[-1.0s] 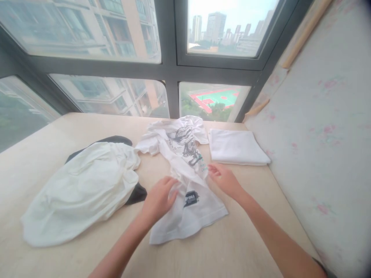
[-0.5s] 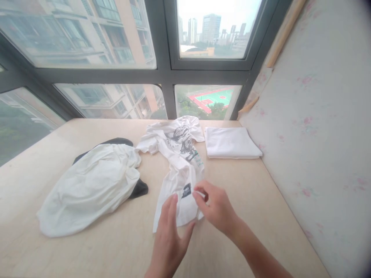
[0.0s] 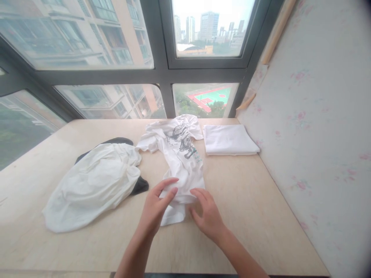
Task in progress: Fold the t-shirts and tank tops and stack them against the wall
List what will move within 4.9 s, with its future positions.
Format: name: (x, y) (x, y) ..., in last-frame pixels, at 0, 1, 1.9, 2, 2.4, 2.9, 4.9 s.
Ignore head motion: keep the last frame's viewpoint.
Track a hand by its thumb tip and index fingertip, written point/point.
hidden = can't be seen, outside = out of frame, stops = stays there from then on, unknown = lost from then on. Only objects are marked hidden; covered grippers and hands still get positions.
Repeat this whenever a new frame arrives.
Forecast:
white t-shirt with cartoon mouse print: (181, 162) (180, 163) (177, 168) (176, 168) (177, 169) (179, 149) hidden
left hand: (176, 189)/(176, 182) (142, 172)/(143, 164) (113, 188)/(109, 187) (116, 185)/(113, 185) (118, 178)/(116, 177) (127, 142)/(128, 144) unknown
right hand: (194, 206)/(191, 194) (227, 170)/(225, 168) (229, 174)/(228, 174) (225, 175)/(226, 172) (230, 185)/(228, 177) (237, 151)/(234, 151) unknown

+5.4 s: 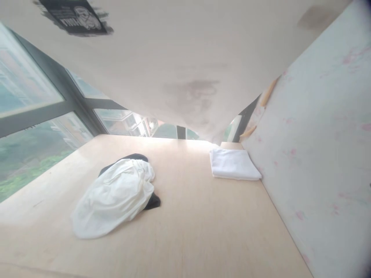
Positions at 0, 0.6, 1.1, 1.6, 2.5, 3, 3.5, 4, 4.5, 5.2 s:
white t-shirt with cartoon mouse print: hidden (201, 194) (198, 194) (196, 184) (199, 184) (200, 184) (202, 196) (200, 190) stops

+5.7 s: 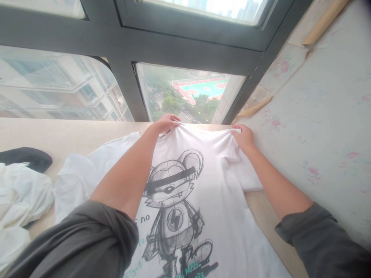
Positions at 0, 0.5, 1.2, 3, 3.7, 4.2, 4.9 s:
left hand: (181, 125)/(181, 122) (181, 130)/(183, 125) (259, 238)/(253, 214) (205, 131)/(202, 130) (145, 135)/(140, 134) (141, 136)/(142, 134) (179, 141)/(178, 132)

